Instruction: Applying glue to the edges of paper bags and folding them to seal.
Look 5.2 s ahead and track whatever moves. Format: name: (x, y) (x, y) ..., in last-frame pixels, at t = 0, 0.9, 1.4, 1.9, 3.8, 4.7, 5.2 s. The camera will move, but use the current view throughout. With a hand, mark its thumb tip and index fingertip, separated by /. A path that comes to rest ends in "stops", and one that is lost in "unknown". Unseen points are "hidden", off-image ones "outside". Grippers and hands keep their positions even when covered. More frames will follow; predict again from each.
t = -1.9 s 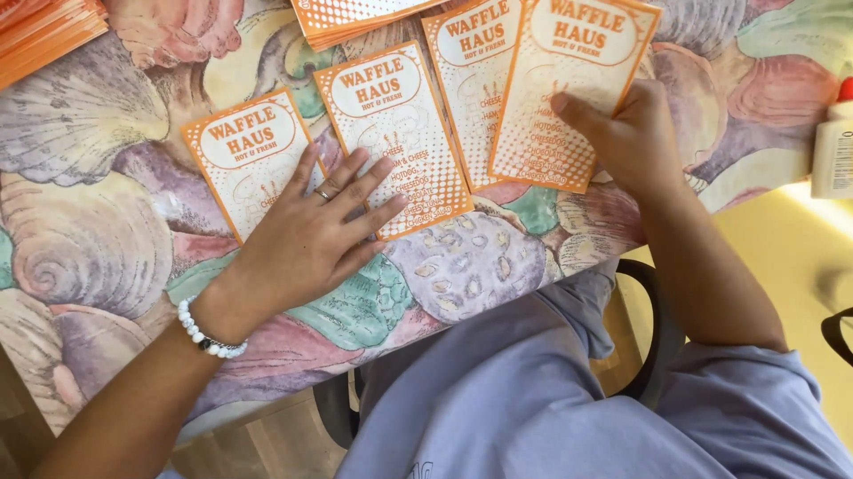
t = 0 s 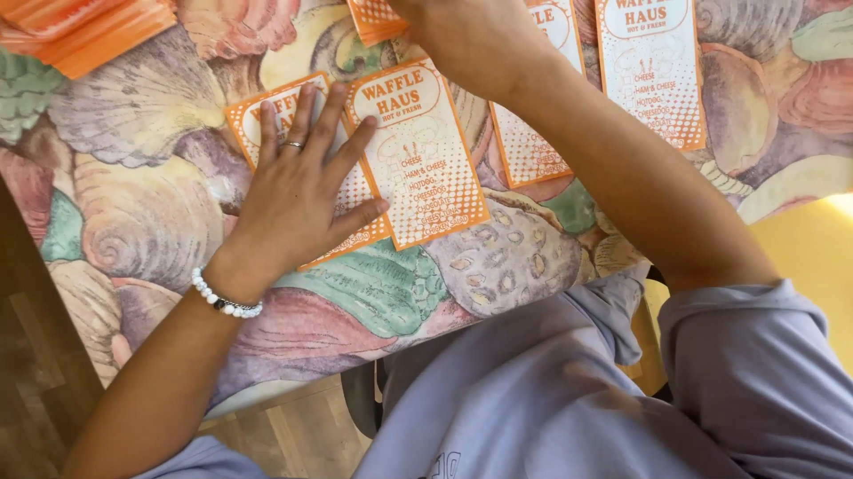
orange and white Waffle Haus paper bag: hidden hidden (763, 103) (763, 103) (745, 95) (729, 120) (714, 139)
orange and white Waffle Haus paper bag: hidden hidden (764, 100) (813, 106) outside stops
left hand: (389, 202)/(373, 118) (443, 194)/(429, 131) (645, 174)/(663, 118) (640, 169)/(654, 117) unknown

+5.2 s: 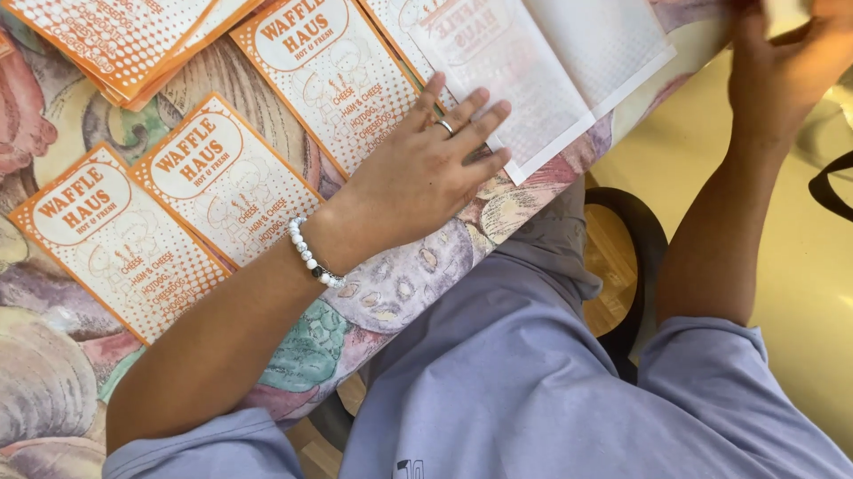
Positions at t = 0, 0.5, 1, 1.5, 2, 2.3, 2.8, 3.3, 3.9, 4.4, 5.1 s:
orange and white Waffle Haus paper bag: (540, 60) (532, 71) (544, 76) (546, 92) (541, 96) (537, 106) (534, 107) (538, 108) (538, 106) (539, 101) (556, 94)
white glue bottle with red label and nozzle: (786, 13) (775, 151) (639, 139) (662, 130) (670, 133) (674, 120) (666, 133) (693, 115) (690, 121) (716, 106) (721, 111)
left hand: (481, 184)/(506, 152) (490, 196)/(507, 170) (496, 202)/(513, 176) (496, 201)/(510, 175) (492, 194)/(507, 175) (492, 192)/(506, 174) (490, 194)/(507, 172) (489, 194)/(509, 171) (487, 190)/(508, 174) (487, 178)/(519, 156) (472, 136)/(492, 97)
right hand: (766, 11)/(792, 50) (740, 124)/(782, 141) (590, 139)/(653, 109) (626, 121)/(684, 117) (636, 127)/(702, 135) (644, 103)/(696, 103) (637, 118)/(701, 120) (670, 103)/(718, 116) (680, 101)/(730, 110) (718, 84)/(718, 104) (702, 92)/(746, 101)

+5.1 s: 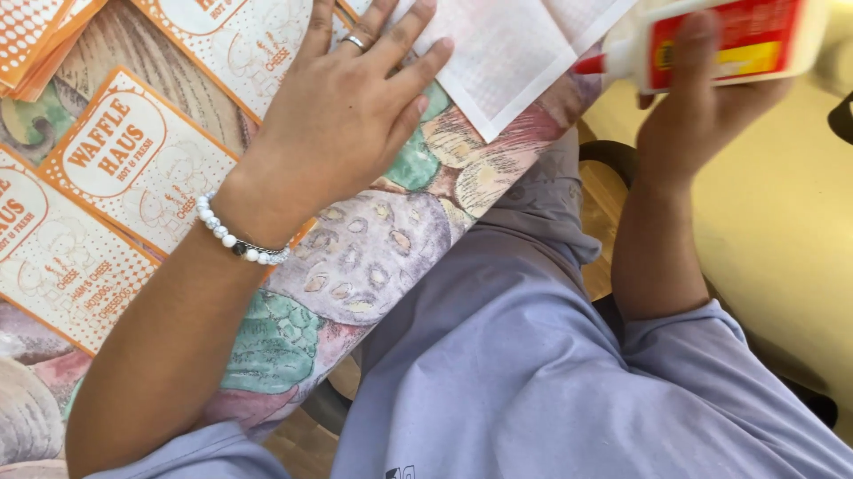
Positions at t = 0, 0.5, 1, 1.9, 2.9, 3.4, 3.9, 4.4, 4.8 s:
orange and white Waffle Haus paper bag: (522, 37) (525, 40) (468, 53) (425, 70) (422, 67) (424, 66) (416, 53) (416, 44) (409, 47)
white glue bottle with red label and nozzle: (722, 40) (724, 35) (814, 55) (514, 141) (537, 112) (573, 98) (636, 42) outside outside
left hand: (428, 97)/(448, 48) (428, 98)/(450, 53) (454, 130)/(481, 103) (429, 178)/(414, 135) (426, 176)/(414, 134) (427, 178)/(416, 131) (425, 176)/(416, 129) (424, 176)/(419, 127) (419, 165)/(422, 134)
right hand: (699, 19)/(752, 25) outside/(724, 8) (819, 25)/(805, 47) (525, 130)/(569, 109) (567, 96)/(613, 75) (592, 83)/(634, 77) (641, 29)/(681, 39) outside/(747, 1) outside

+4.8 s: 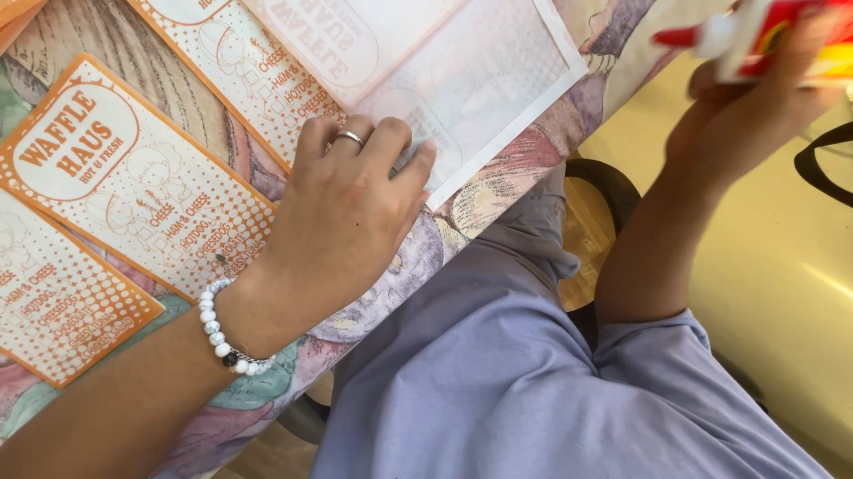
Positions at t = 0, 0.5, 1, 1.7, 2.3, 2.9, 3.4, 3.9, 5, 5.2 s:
orange and white Waffle Haus paper bag: (420, 56) (429, 44) (437, 34) (539, 67) (509, 82) (602, 178) (517, 200) (525, 196) (485, 183) (497, 226)
white glue bottle with red label and nozzle: (806, 37) (734, 56) (777, 25) outside outside stops
right hand: (805, 17)/(782, 42) (690, 44)/(715, 56) (744, 6)/(755, 18) outside (679, 104)/(755, 61) (591, 162)/outside (618, 127)/outside (625, 121)/outside (546, 183)/outside (543, 186)/(592, 3)

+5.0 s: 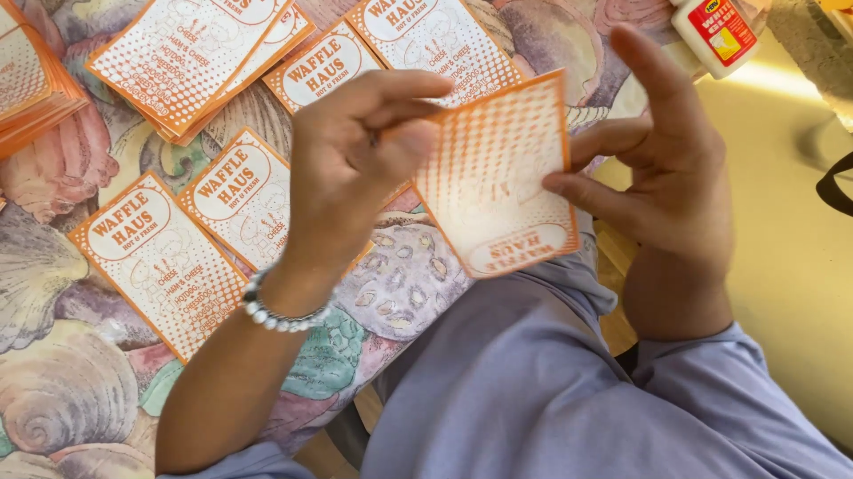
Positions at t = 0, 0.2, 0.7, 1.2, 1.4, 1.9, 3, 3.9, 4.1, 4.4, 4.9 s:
orange and white Waffle Haus paper bag: (498, 176) (508, 203) (538, 142) (549, 139) (550, 143) (556, 146) (557, 151) (541, 161) (535, 168) (545, 160) (544, 159)
left hand: (446, 140)/(451, 98) (501, 169)/(491, 154) (435, 107)/(435, 100) (445, 113)/(443, 110) (444, 112)/(443, 111) (445, 113)/(444, 109) (448, 119)/(446, 123) (524, 262)/(514, 186) (523, 264)/(513, 187) (519, 262)/(514, 185) (521, 269)/(516, 185)
right hand: (547, 186)/(618, 38) (544, 186)/(549, 66) (630, 116)/(727, 12) (659, 82)/outside (662, 79)/outside (662, 85)/outside (670, 83)/(735, 15) (525, 175)/(515, 148) (538, 160)/(530, 130) (573, 122)/(563, 97) (573, 115)/(567, 89)

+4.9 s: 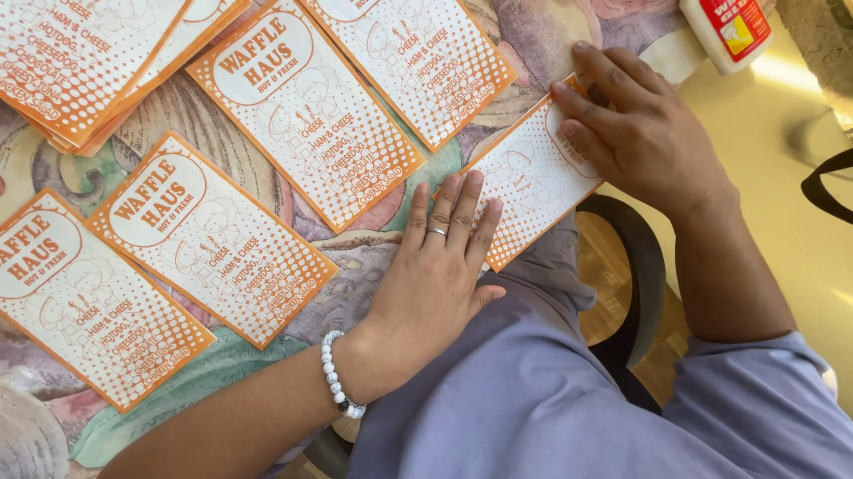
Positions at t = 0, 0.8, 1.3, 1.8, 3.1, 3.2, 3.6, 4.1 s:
orange and white Waffle Haus paper bag: (411, 56) (411, 56) (411, 56) (411, 56) (411, 56) (411, 56) (388, 57) (429, 47)
orange and white Waffle Haus paper bag: (533, 173) (534, 183) (531, 184) (530, 185) (615, 44) (596, 20) (591, 5) (591, 5)
left hand: (503, 289)/(500, 198) (504, 291)/(499, 199) (503, 288)/(497, 201) (502, 290)/(497, 201) (484, 270)/(476, 216) (451, 261)/(440, 202) (401, 260)/(398, 185) (397, 256)/(391, 188)
right hand: (566, 118)/(560, 87) (569, 112)/(568, 73) (556, 128)/(548, 98) (550, 126)/(545, 102) (676, 49)/(742, 14) (658, 15)/outside (456, 89)/(499, 57) (509, 45)/(546, 71)

